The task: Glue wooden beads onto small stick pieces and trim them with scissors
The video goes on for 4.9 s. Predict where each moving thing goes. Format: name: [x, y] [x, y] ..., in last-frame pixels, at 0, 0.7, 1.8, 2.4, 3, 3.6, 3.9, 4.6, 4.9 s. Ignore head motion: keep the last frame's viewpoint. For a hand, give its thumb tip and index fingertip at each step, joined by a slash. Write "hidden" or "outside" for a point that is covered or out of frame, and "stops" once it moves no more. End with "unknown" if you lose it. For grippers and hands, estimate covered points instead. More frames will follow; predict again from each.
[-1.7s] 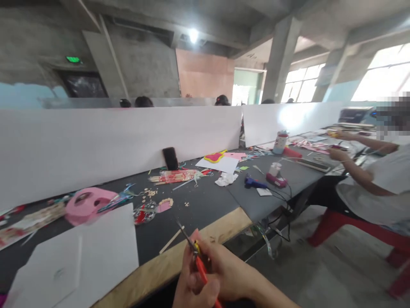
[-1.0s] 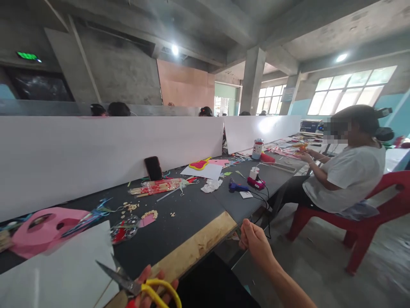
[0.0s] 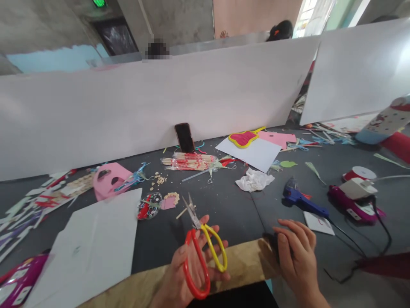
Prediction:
red and yellow handled scissors: [200, 238] [197, 233] [202, 240] [202, 243] [200, 247] [202, 244] [205, 244] [206, 244] [202, 245]
thin wooden stick: [183, 212] [183, 212] [183, 212] [175, 232] [171, 235] [172, 236] [175, 235] [177, 235] [174, 236]
left hand: [187, 240]/[202, 214] [205, 268]/[197, 212] [171, 230]/[166, 213] [175, 229]/[182, 230] [173, 232]/[179, 234] [175, 235]/[181, 236] [178, 234]/[183, 237] [180, 231]/[185, 232] [177, 232]/[182, 234]
right hand: [281, 235]/[274, 229] [185, 255]/[188, 242] [195, 252]/[197, 243] [194, 266]/[201, 238] [195, 253]/[199, 246] [199, 257]/[202, 234] [203, 250]/[204, 234] [202, 252]/[205, 225] [196, 261]/[198, 227]

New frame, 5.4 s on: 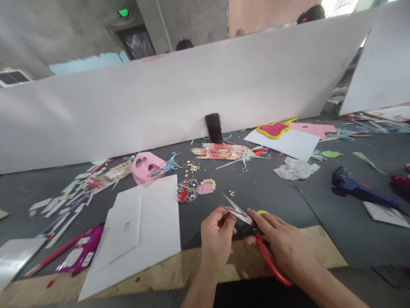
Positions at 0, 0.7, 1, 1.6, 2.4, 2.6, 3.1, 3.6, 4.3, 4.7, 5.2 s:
red and yellow handled scissors: [256, 229] [255, 226] [258, 228] [258, 224] [259, 223] [260, 223] [261, 227] [259, 224] [263, 226] [265, 229] [256, 222]
thin wooden stick: [228, 216] [228, 215] [229, 215] [230, 217] [230, 216] [230, 216] [231, 215] [229, 217] [233, 214] [237, 210] [227, 214]
right hand: [251, 235]/[248, 211] [251, 238]/[247, 211] [255, 230]/[262, 224] [254, 229]/[256, 217] [254, 229]/[258, 216] [255, 231]/[259, 216] [256, 226]/[263, 226] [258, 232]/[259, 218] [253, 226]/[265, 227] [253, 227]/[265, 237] [254, 231]/[257, 214]

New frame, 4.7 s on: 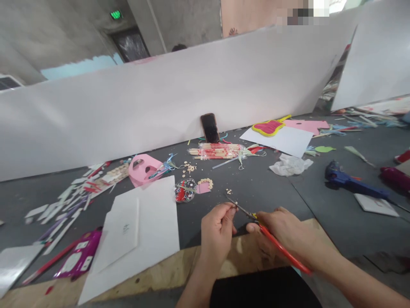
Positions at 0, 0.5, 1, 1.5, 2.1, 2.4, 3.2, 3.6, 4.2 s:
red and yellow handled scissors: [260, 224] [252, 218] [253, 219] [253, 221] [249, 220] [249, 220] [250, 219] [252, 219] [255, 223]
thin wooden stick: [233, 207] [223, 211] [224, 211] [227, 211] [223, 215] [223, 214] [224, 213] [228, 218] [228, 209]
left hand: [233, 207]/[239, 210] [229, 206]/[233, 208] [230, 206]/[235, 210] [232, 208]/[235, 214] [227, 210]/[233, 215] [228, 211]/[234, 219] [228, 208]/[234, 218] [231, 210]/[236, 219] [230, 210]/[236, 221]
right hand: [249, 222]/[261, 231] [251, 227]/[253, 210] [251, 227]/[254, 218] [245, 218]/[256, 220] [245, 228]/[249, 213] [246, 223]/[250, 215] [246, 223]/[255, 218] [247, 227]/[253, 214] [246, 223]/[257, 227]

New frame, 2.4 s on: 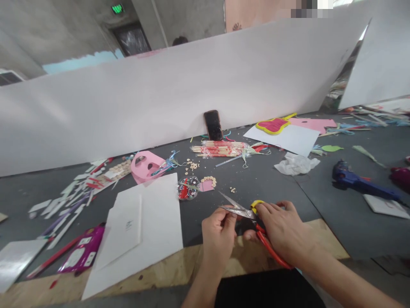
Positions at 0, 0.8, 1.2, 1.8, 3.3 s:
red and yellow handled scissors: [256, 220] [256, 219] [258, 218] [262, 223] [285, 178]
thin wooden stick: [228, 213] [230, 212] [233, 217] [234, 208] [207, 182]
left hand: [234, 210]/[240, 218] [234, 207]/[240, 217] [236, 209]/[242, 218] [236, 209]/[241, 221] [208, 184]/[212, 187]
right hand: [252, 223]/[256, 214] [252, 222]/[260, 218] [253, 227]/[259, 214] [251, 222]/[263, 227] [252, 160]/[256, 161]

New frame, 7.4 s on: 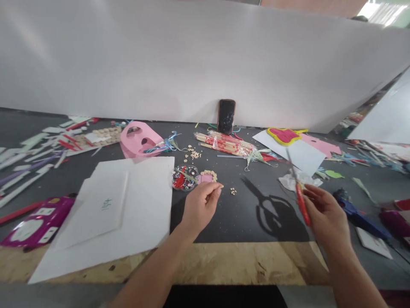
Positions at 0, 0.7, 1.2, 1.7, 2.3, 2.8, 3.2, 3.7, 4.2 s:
red and yellow handled scissors: [299, 188] [255, 215] [254, 221] [254, 223] [257, 225] [265, 230] [281, 202] [288, 205] [288, 205]
thin wooden stick: [222, 187] [224, 191] [228, 197] [229, 199] [231, 200] [236, 204] [230, 198] [201, 226] [180, 238]
left hand: [219, 189]/[223, 186] [225, 192]/[226, 193] [231, 199]/[233, 200] [230, 203]/[233, 204] [233, 203]/[235, 206] [235, 204]/[235, 205] [230, 200]/[230, 199] [202, 231]/[201, 228] [178, 242]/[178, 235]
right hand: [300, 194]/[303, 186] [248, 229]/[250, 202] [253, 232]/[247, 209] [257, 233]/[250, 209] [263, 233]/[251, 212] [266, 232]/[258, 211] [286, 208]/[283, 194] unknown

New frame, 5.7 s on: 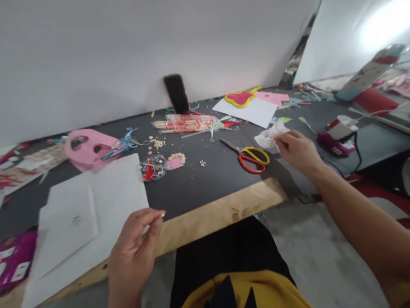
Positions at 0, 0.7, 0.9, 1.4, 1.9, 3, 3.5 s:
red and yellow handled scissors: [247, 156] [243, 153] [242, 152] [219, 169] [214, 176] [221, 254] [210, 236]
thin wooden stick: [162, 215] [182, 181] [188, 163] [187, 163] [185, 164] [178, 208] [169, 206]
crumpled white tissue: [271, 137] [246, 128] stops
left hand: [159, 221]/[163, 217] [175, 183]/[182, 182] [185, 167]/[189, 165] [186, 162]/[190, 163] [186, 163]/[190, 165] [194, 217]/[183, 202] [184, 213]/[180, 206]
right hand: [281, 142]/[275, 140] [249, 157]/[246, 151] [249, 154]/[248, 147] [219, 192]/[217, 159] [214, 188]/[213, 170] [208, 260]/[211, 224] [209, 237]/[203, 212]

